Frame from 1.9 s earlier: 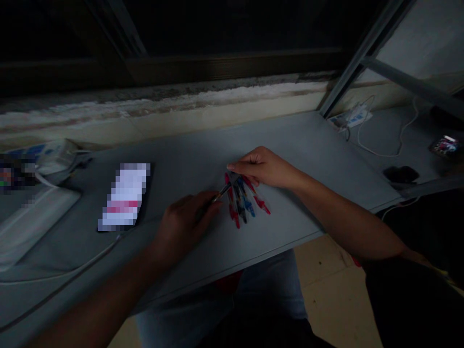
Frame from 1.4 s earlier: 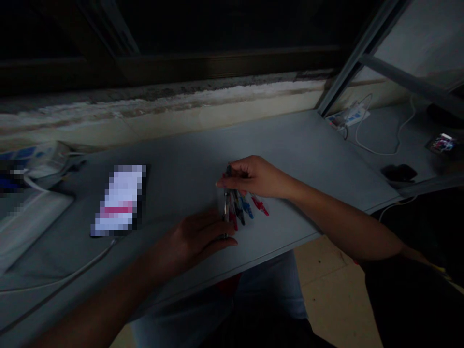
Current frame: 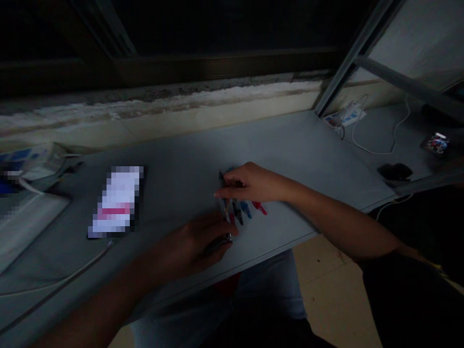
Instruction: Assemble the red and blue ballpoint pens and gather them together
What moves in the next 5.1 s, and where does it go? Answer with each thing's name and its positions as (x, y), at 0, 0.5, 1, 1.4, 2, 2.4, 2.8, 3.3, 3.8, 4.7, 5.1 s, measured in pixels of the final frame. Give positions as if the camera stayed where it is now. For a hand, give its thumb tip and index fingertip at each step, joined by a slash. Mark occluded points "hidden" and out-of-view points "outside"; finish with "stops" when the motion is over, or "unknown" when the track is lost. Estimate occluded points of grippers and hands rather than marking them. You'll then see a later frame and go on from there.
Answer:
black ballpoint pen: (225, 207) (224, 205) (211, 201) (209, 201) stops
red ballpoint pen: (231, 213) (231, 213) (231, 213) (222, 204) (218, 200) (219, 206) stops
black ballpoint pen: (237, 208) (237, 208) (237, 208) (229, 201) (223, 201) stops
blue ballpoint pen: (244, 205) (244, 205) (244, 205) (234, 198) (231, 203) stops
red ballpoint pen: (257, 204) (257, 204) (251, 195) (241, 197) (237, 186) (225, 183) (224, 190) (219, 190) (216, 182) stops
left hand: (226, 241)/(237, 238) (227, 239)/(235, 232) (224, 229)/(228, 221) (224, 222)/(222, 224) (220, 217)/(219, 221) (215, 211)/(212, 195) (210, 207)/(214, 209) (203, 195)/(197, 220) (198, 191)/(203, 205) (202, 195)/(199, 215) (193, 186)/(186, 217)
right hand: (209, 196)/(237, 194) (211, 190)/(215, 166) (236, 178)/(237, 168) (235, 189)/(224, 168) (229, 183)/(227, 179) (209, 174)/(229, 179) (210, 169)/(244, 197) (223, 202)/(230, 189) (223, 180)/(225, 167) (220, 180)/(220, 167) (218, 176)/(218, 161)

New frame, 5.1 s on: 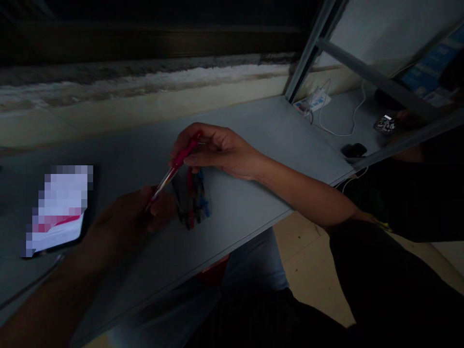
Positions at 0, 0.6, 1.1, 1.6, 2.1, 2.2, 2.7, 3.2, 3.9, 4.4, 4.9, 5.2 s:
red ballpoint pen: (191, 199) (191, 199) (191, 199) (191, 199) (191, 199) (191, 199) (191, 199) (191, 199) (191, 199) (191, 199) (191, 199) (176, 191)
red ballpoint pen: (170, 174) (170, 163) (180, 175) (175, 173) (177, 175) (176, 171) (182, 180) (192, 194) stops
left hand: (153, 182)/(151, 217) (152, 174)/(156, 200) (169, 189)/(173, 205) (162, 188)/(167, 196) (160, 189)/(167, 194) (156, 187)/(166, 192) (172, 200)/(176, 185) (202, 229)/(202, 235) (208, 235)/(212, 235) (202, 231)/(214, 227) stops
right hand: (177, 167)/(178, 151) (182, 142)/(188, 130) (179, 169)/(185, 158) (181, 163)/(195, 155) (184, 154)/(203, 163) (189, 169)/(195, 157) (179, 150)/(209, 164) (172, 167)/(201, 173) (169, 185)/(200, 184) (169, 171)/(202, 184) (167, 171)/(196, 187) (165, 177)/(194, 190)

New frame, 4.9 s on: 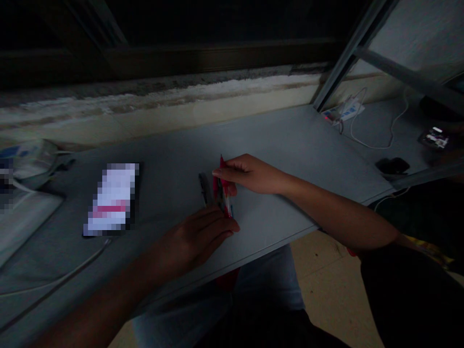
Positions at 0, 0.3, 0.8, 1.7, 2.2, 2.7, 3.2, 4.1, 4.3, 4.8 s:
left hand: (226, 233)/(237, 234) (229, 235)/(237, 233) (226, 227)/(234, 229) (225, 226)/(234, 228) (226, 228)/(234, 228) (225, 226)/(235, 227) (225, 232)/(237, 233) (227, 231)/(236, 234) (232, 236)/(239, 222) (232, 233)/(236, 228)
right hand: (204, 175)/(224, 191) (201, 180)/(222, 194) (201, 171)/(222, 187) (202, 171)/(223, 187) (202, 171)/(224, 187) (202, 172)/(223, 187) (200, 181)/(223, 196) (202, 183)/(225, 194) (205, 177)/(230, 189) (204, 185)/(223, 196)

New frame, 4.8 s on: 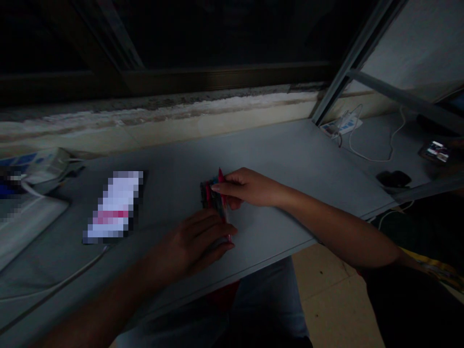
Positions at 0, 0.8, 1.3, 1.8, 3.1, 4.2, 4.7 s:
blue ballpoint pen: (219, 203) (219, 203) (219, 203) (219, 203) (230, 193) (223, 200) (209, 189)
red ballpoint pen: (225, 206) (229, 202) (225, 206) (244, 201) hidden (250, 201) (250, 201)
left hand: (230, 242)/(234, 238) (230, 232)/(235, 219) (232, 242)/(232, 233) (223, 222)/(228, 214) (222, 224)/(219, 219) (210, 213)/(208, 237) (199, 201)/(197, 218)
right hand: (204, 193)/(223, 205) (209, 185)/(230, 197) (209, 193)/(226, 203) (229, 185)/(242, 187) (227, 194)/(214, 170) (212, 203)/(244, 200) (222, 192)/(221, 177)

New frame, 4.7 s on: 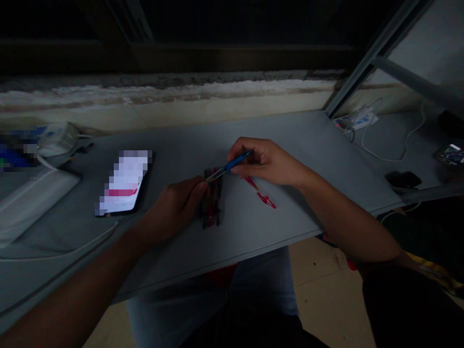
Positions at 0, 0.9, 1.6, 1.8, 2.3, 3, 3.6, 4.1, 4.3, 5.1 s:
blue ballpoint pen: (223, 170) (221, 168) (226, 163) (223, 169) (225, 182) (222, 173) (222, 176) (230, 189) stops
left hand: (206, 185)/(202, 201) (207, 184)/(213, 184) (209, 187)/(212, 184) (210, 189)/(214, 185) (215, 194)/(218, 194) (208, 185)/(212, 184) (211, 187)/(215, 188) (229, 221)/(233, 214) (230, 222)/(231, 216) (232, 228)/(233, 217)
right hand: (229, 178)/(229, 163) (228, 168)/(230, 153) (229, 150)/(236, 138) (226, 165)/(229, 152) (218, 167)/(246, 179) (227, 157)/(245, 168) (230, 163)/(245, 169) (222, 157)/(245, 169) (220, 158)/(243, 170) (218, 162)/(242, 171)

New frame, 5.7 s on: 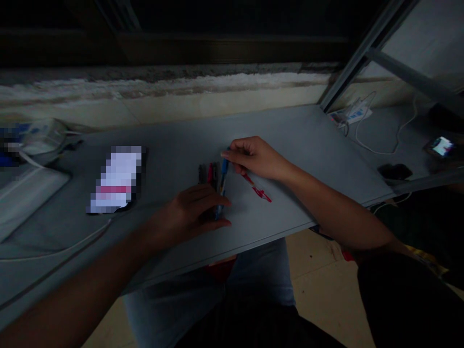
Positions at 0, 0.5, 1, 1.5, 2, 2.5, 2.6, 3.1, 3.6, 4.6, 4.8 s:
black ballpoint pen: (215, 180) (215, 180) (215, 180) (215, 180) (217, 190) (229, 193) (230, 195) (232, 197) (216, 171) (225, 180) (222, 178)
blue ballpoint pen: (222, 184) (222, 183) (223, 183) (234, 186) (245, 185) (230, 169) stops
left hand: (227, 217)/(229, 208) (229, 221)/(230, 210) (230, 222)/(230, 213) (230, 221)/(234, 198) (225, 204)/(212, 202) (222, 198)/(211, 204) (220, 195)/(210, 206) (215, 194)/(210, 210) (221, 200)/(209, 195) (213, 199)/(214, 195) (219, 199)/(210, 197)
right hand: (212, 155)/(235, 164) (211, 160)/(234, 165) (211, 161)/(235, 171) (218, 162)/(241, 167) (232, 174)/(242, 167) (219, 199)/(220, 196) (220, 200)/(220, 196) (227, 202)/(223, 198) (210, 186)/(222, 166) (204, 154)/(239, 175) (208, 146)/(241, 173)

